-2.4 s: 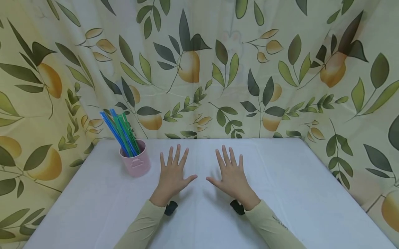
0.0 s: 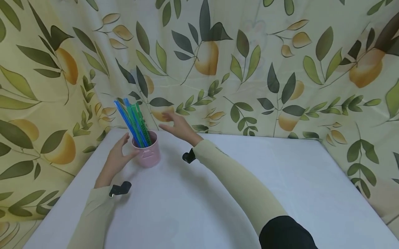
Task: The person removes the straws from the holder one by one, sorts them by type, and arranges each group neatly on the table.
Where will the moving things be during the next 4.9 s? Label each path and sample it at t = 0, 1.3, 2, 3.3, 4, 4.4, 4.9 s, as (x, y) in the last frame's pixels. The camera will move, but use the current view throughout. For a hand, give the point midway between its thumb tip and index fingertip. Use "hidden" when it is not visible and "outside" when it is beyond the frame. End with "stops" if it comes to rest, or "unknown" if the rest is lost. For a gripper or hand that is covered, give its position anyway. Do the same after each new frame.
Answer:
green wrapped straw: hidden (143, 125) (148, 118) (163, 87) (200, 105) (222, 114) (248, 117)
right hand: (168, 119) (151, 125) (153, 115) (168, 83) (204, 101) (227, 109) (252, 113)

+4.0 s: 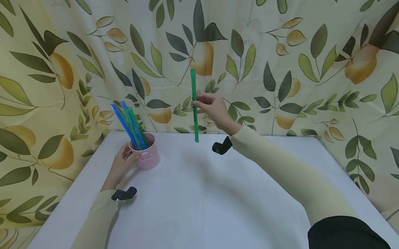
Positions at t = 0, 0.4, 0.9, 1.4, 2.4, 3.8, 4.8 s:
green wrapped straw: (195, 106) (218, 114) (244, 117) (262, 126) (282, 153) (280, 170) (274, 167)
right hand: (200, 101) (223, 109) (248, 112) (267, 118) (285, 144) (283, 160) (261, 132)

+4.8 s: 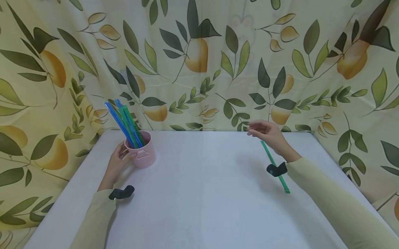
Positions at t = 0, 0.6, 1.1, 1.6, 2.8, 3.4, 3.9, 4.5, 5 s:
thin blue straw: hidden hidden hidden hidden hidden (116, 127) (114, 129) (117, 106) (127, 91)
right hand: (256, 128) (212, 121) (185, 114) (164, 113) (135, 124) (128, 131) (128, 137) (128, 116) (134, 98)

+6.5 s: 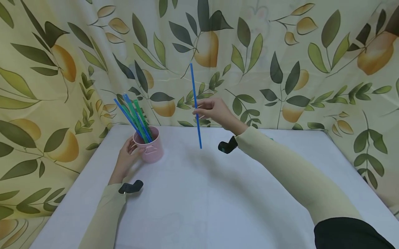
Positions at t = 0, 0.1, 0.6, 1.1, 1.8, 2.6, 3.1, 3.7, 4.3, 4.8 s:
thin blue straw: (196, 107) (199, 111) (211, 126) (211, 141) (210, 148) (210, 154) (211, 158) stops
right hand: (201, 110) (205, 114) (216, 128) (216, 139) (216, 146) (216, 151) (216, 154) (217, 154) (216, 145) (203, 128)

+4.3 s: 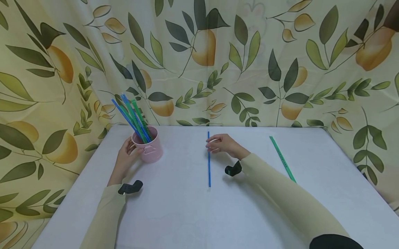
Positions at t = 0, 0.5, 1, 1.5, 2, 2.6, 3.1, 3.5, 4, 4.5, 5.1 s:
green wrapped straw: hidden hidden hidden (141, 121) (141, 121) (141, 120) (141, 119) (142, 115) (142, 110) (144, 101) (151, 95)
right hand: (215, 144) (202, 127) (180, 115) (162, 107) (151, 114) (150, 121) (149, 121) (149, 116) (147, 108) (148, 97) (156, 91)

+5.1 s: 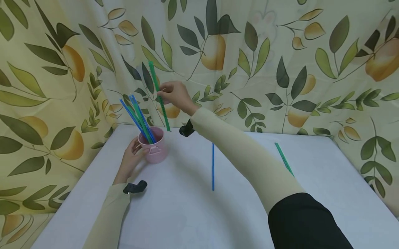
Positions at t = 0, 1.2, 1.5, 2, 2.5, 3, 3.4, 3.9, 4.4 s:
green wrapped straw: (160, 97) (213, 122) (231, 125) (259, 126) (281, 138) (285, 154) (282, 160) (281, 167) (280, 167)
right hand: (165, 93) (218, 118) (236, 119) (264, 120) (287, 130) (289, 143) (286, 150) (283, 157) (282, 158)

